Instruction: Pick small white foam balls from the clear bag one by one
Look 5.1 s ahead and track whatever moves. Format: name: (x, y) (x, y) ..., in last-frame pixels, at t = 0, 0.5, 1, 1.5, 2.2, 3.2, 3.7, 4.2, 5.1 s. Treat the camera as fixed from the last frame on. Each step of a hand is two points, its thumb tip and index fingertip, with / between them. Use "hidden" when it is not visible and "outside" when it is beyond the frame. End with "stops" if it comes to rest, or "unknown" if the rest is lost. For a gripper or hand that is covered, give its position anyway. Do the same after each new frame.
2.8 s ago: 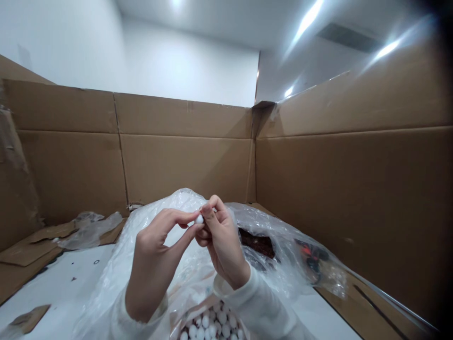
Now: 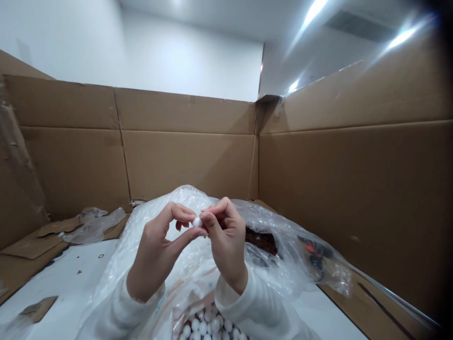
small white foam ball: (197, 223) (198, 222) (196, 222) (184, 211) hidden hidden hidden hidden hidden
small white foam ball: hidden hidden hidden hidden hidden (185, 230) (185, 206) (187, 205) (190, 206)
left hand: (202, 227)/(190, 226) (198, 225)/(191, 226) (197, 222)/(193, 228) (186, 213)/(184, 205) (198, 250)/(214, 249) (185, 232)/(186, 234) (188, 207)/(190, 204) (190, 207)/(192, 202) (190, 209)/(189, 205)
right hand: (203, 211)/(208, 221) (215, 215)/(206, 226) (210, 215)/(204, 231) (220, 196)/(210, 195) (208, 212)/(211, 200) (203, 212)/(206, 198) (205, 198)/(204, 203) (204, 199)/(195, 195) (213, 195)/(211, 210)

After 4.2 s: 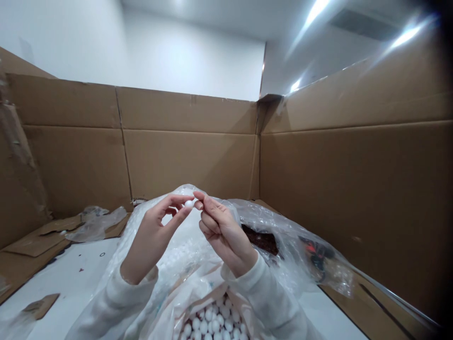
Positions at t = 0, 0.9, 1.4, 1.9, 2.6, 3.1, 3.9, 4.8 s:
small white foam ball: (189, 204) (192, 205) (197, 210) (199, 215) (203, 227) hidden hidden hidden
left hand: (192, 206)/(194, 201) (192, 208)/(190, 204) (196, 215)/(196, 208) (195, 222)/(201, 216) (203, 235)/(203, 229) (179, 248)/(188, 248) (191, 238)/(186, 240) (191, 211)/(189, 205)
right hand: (206, 199)/(197, 195) (215, 195)/(213, 209) (208, 198)/(206, 214) (206, 202)/(207, 209) (213, 197)/(216, 206) (217, 211)/(221, 201) (209, 204)/(212, 200) (211, 198)/(212, 212)

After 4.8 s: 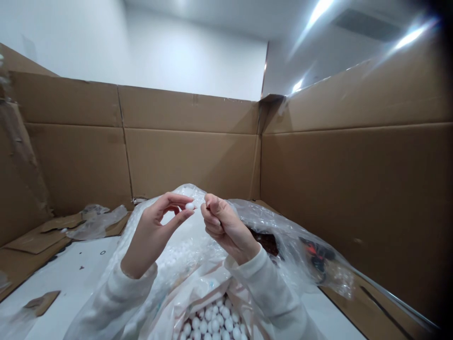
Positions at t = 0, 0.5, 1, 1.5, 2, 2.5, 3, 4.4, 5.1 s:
small white foam ball: (190, 206) (190, 206) (194, 209) (193, 213) (193, 216) hidden hidden hidden hidden
left hand: (192, 210)/(191, 204) (191, 209)/(192, 200) (193, 213)/(194, 208) (191, 218)/(194, 216) (191, 223)/(195, 222) (192, 222)/(196, 221) (218, 263)/(231, 255) (197, 213)/(199, 210) (196, 210)/(197, 206)
right hand: (212, 197)/(214, 212) (205, 202)/(197, 208) (204, 201)/(198, 208) (200, 204)/(198, 206) (199, 207)/(196, 208) (199, 208)/(201, 210) (221, 204)/(225, 200) (214, 201)/(217, 203) (212, 193)/(203, 207)

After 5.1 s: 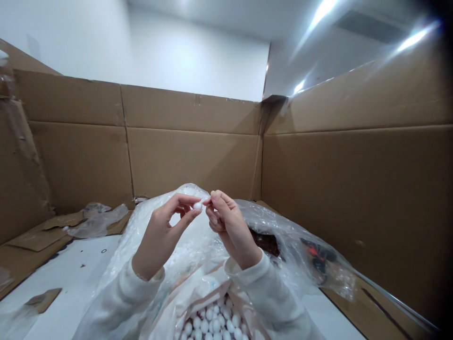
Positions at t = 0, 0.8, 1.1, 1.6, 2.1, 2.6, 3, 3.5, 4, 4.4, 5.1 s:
small white foam ball: (198, 206) (199, 208) (200, 211) (204, 216) (207, 222) (224, 248) hidden hidden hidden hidden hidden
bunch of small brown berry caps: hidden hidden hidden hidden hidden (224, 213) (224, 211) (219, 214) (216, 218) hidden hidden
left hand: (199, 209)/(200, 205) (201, 212)/(197, 210) (198, 214)/(198, 214) (200, 218)/(200, 220) (203, 224)/(205, 228) (223, 250)/(227, 244) (180, 241)/(190, 244) (188, 242)/(189, 241) (206, 225)/(207, 222) (210, 224)/(211, 228) (211, 224)/(219, 224)
right hand: (214, 193)/(206, 206) (212, 198)/(203, 192) (210, 202)/(202, 195) (211, 208)/(202, 199) (210, 216)/(201, 203) (226, 198)/(228, 197) (228, 209)/(230, 199) (222, 206)/(224, 200) (220, 204)/(219, 200) (219, 201)/(215, 199) (216, 200)/(210, 198)

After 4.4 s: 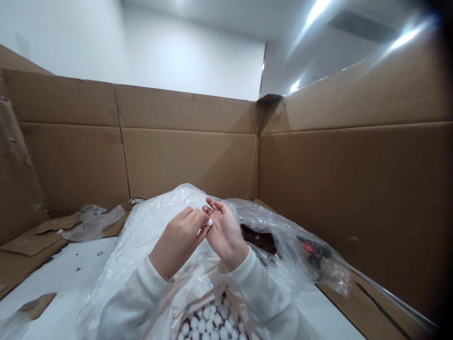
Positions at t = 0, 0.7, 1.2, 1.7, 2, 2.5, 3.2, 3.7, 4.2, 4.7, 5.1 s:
small white foam ball: (210, 222) (211, 219) (209, 223) (204, 215) hidden hidden hidden (186, 214) (186, 213) (188, 216) (190, 217)
left hand: (206, 224)/(207, 228) (207, 224)/(214, 224) (203, 223)/(210, 225) (200, 215)/(201, 213) (192, 213)/(187, 233) (204, 220)/(205, 223) (191, 205)/(192, 218) (193, 222)/(203, 213) (193, 238)/(199, 195) (200, 242)/(200, 193) (204, 246)/(201, 194)
right hand: (215, 201)/(210, 199) (212, 200)/(206, 198) (212, 199)/(204, 198) (215, 203)/(210, 201) (219, 202)/(214, 201) (222, 197)/(213, 194) (199, 203)/(195, 202) (196, 213)/(201, 215) (196, 214)/(200, 215) (191, 216)/(199, 213) (190, 217)/(201, 212)

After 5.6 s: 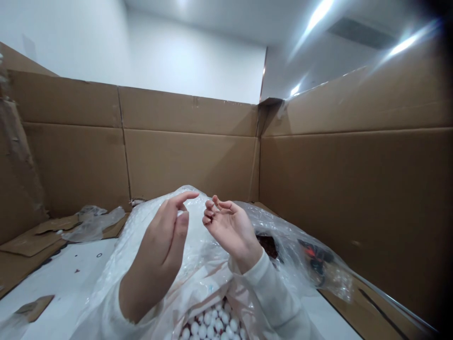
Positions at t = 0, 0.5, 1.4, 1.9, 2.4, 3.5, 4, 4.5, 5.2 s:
small white foam ball: hidden hidden (185, 238) (190, 212) (194, 218) (216, 272) hidden hidden hidden
left hand: (189, 216)/(199, 199) (236, 320)/(235, 299) (186, 239)/(187, 238) (192, 215)/(189, 209) (196, 222)/(192, 219) (212, 280)/(221, 272) (173, 263)/(177, 257) (173, 271)/(179, 258) (172, 263)/(176, 255)
right hand: (219, 205)/(218, 199) (214, 210)/(222, 197) (221, 194)/(216, 185) (211, 207)/(205, 213) (209, 210)/(204, 216) (257, 202)/(257, 223) (245, 248)/(246, 240) (258, 228)/(256, 229) (264, 228)/(265, 229)

